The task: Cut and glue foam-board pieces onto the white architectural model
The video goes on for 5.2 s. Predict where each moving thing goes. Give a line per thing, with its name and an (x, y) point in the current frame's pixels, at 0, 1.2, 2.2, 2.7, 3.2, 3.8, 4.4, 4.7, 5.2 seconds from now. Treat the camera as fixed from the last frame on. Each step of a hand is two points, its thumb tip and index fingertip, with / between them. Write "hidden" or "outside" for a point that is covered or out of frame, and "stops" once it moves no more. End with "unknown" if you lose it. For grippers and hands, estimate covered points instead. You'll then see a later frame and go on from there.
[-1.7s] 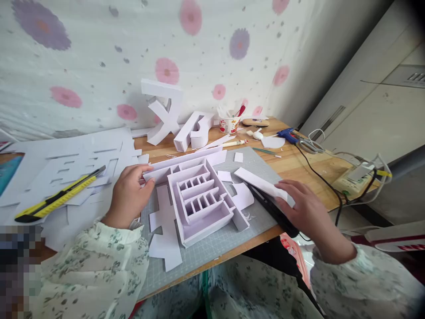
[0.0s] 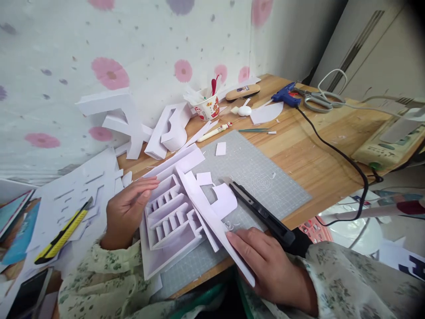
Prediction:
white foam-board architectural model: (170, 213) (164, 198) stops
long white foam-board strip: (216, 226) (221, 240) (225, 246) (227, 248) (229, 251) stops
left hand: (151, 191)/(159, 188) (199, 236)/(210, 219) (204, 239)/(219, 230) (206, 249)/(222, 236) (207, 253)/(219, 229) (196, 251)/(221, 232) (193, 252)/(221, 234) stops
right hand: (242, 261)/(226, 236) (247, 294)/(228, 264) (255, 306)/(234, 276) (264, 315)/(237, 281) (265, 317)/(242, 290) (266, 318)/(243, 295) outside/(241, 293) (267, 315)/(244, 293) (268, 314)/(245, 290)

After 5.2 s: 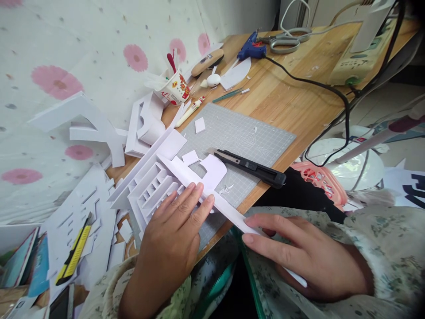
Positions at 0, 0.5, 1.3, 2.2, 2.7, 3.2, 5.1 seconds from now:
long white foam-board strip: (227, 212) (228, 212) (230, 213) (228, 214) (228, 214) (229, 213) (252, 220)
black utility knife: (252, 167) (257, 168) (307, 117) (242, 145) (239, 146) (237, 146) (254, 137)
left hand: (188, 224)/(213, 199) (186, 224)/(213, 199) (187, 224)/(212, 199) (191, 221)/(212, 197) (190, 221)/(212, 197) (189, 221)/(212, 198) (198, 223)/(213, 203)
right hand: (275, 253)/(244, 238) (275, 185)/(263, 162) (282, 122)/(291, 91) (222, 177)/(233, 171) (221, 175)/(232, 170) (219, 175)/(231, 172) (258, 241)/(240, 198)

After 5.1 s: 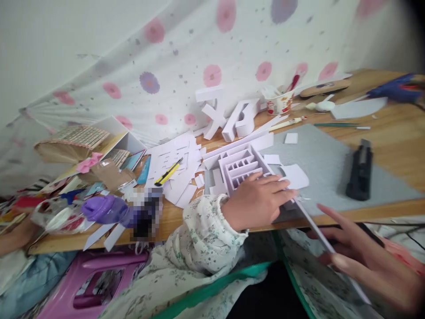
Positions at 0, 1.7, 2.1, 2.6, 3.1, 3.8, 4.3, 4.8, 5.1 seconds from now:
long white foam-board strip: (317, 233) (321, 204) (306, 130) stops
black utility knife: (361, 170) (361, 170) (359, 179) outside (366, 265) (345, 272) (350, 275) (361, 266) (360, 273)
small white foam-board rectangle: hidden hidden (301, 234) (326, 246) (330, 256) (331, 259) (343, 267) (354, 284) (346, 273)
right hand: (321, 250)/(312, 210) (330, 221)/(337, 181) (333, 146)/(347, 137) (413, 247)/(393, 228) (361, 277)/(348, 247) (345, 260)/(347, 266) (349, 260)/(353, 269) (356, 251)/(356, 259) (355, 258)/(358, 267)

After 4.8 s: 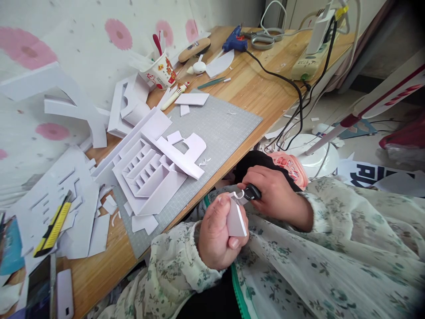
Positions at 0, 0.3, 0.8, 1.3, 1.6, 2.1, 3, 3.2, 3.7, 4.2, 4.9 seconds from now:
black utility knife: (250, 192) (251, 197) (248, 200) (250, 196) (249, 195) (257, 182) (261, 191) (255, 191) (252, 198) (252, 196) (253, 203)
small white foam-board rectangle: (236, 218) (232, 212) (232, 213) (235, 217) (235, 217) (232, 211) (235, 210) (232, 208) (233, 214) (237, 220) (237, 219)
left hand: (227, 193)/(235, 218) (227, 191)/(231, 215) (225, 191)/(230, 212) (229, 192)/(236, 213) (229, 193)/(233, 216) (221, 195)/(231, 214) (240, 237)/(245, 203) (248, 234)/(233, 194) (251, 236)/(230, 199) (256, 245)/(233, 202) (254, 245)/(235, 203)
right hand: (241, 186)/(245, 190) (243, 191)/(247, 196) (240, 193)/(246, 199) (240, 189)/(245, 195) (240, 187)/(244, 193) (242, 181)/(247, 186) (245, 200)/(240, 199) (247, 192)/(242, 192) (250, 200)/(245, 201) (247, 196)/(244, 198) (249, 203)/(245, 206)

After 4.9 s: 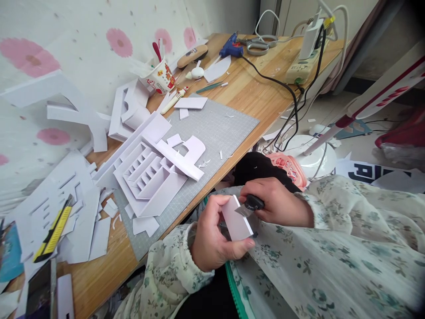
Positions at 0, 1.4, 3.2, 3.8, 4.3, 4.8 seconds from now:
black utility knife: (252, 203) (249, 197) (250, 185) stops
small white foam-board rectangle: (236, 219) (229, 214) (233, 189) stops
left hand: (254, 243)/(234, 203) (242, 226)/(222, 190) unknown
right hand: (248, 203)/(245, 206) (230, 214)/(239, 212) (233, 187)/(238, 179) (233, 187)/(238, 179) stops

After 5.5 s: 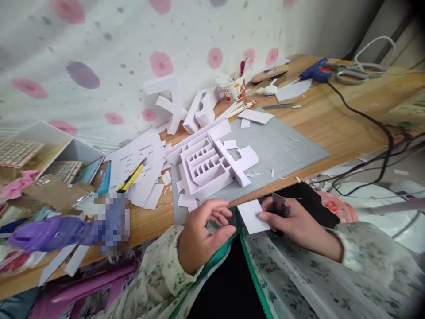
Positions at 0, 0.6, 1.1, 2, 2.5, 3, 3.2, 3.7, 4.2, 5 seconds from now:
black utility knife: (279, 209) (281, 212) (279, 217) (275, 232) (276, 230) (278, 229) (278, 228) (278, 226) (280, 217) (276, 228)
small white foam-board rectangle: (253, 216) (257, 222) (259, 226) (255, 231) (258, 237) (264, 245) (266, 249) (267, 250) (264, 242) (261, 237)
left hand: (228, 224)/(226, 208) (256, 221)/(252, 208) (265, 238)/(263, 208) (254, 221)/(265, 228) (257, 228)/(267, 230) (264, 237)/(274, 250) (265, 239)/(275, 253) (265, 240)/(277, 256) (267, 235)/(268, 243) (263, 228)/(268, 230)
right hand: (257, 214)/(267, 220) (264, 224)/(267, 222) (261, 221)/(265, 228) (264, 226)/(270, 231) (266, 222)/(270, 228) (265, 220)/(269, 226) (264, 220)/(268, 226) (264, 219)/(268, 225) (267, 215)/(269, 220) (267, 226)/(266, 227)

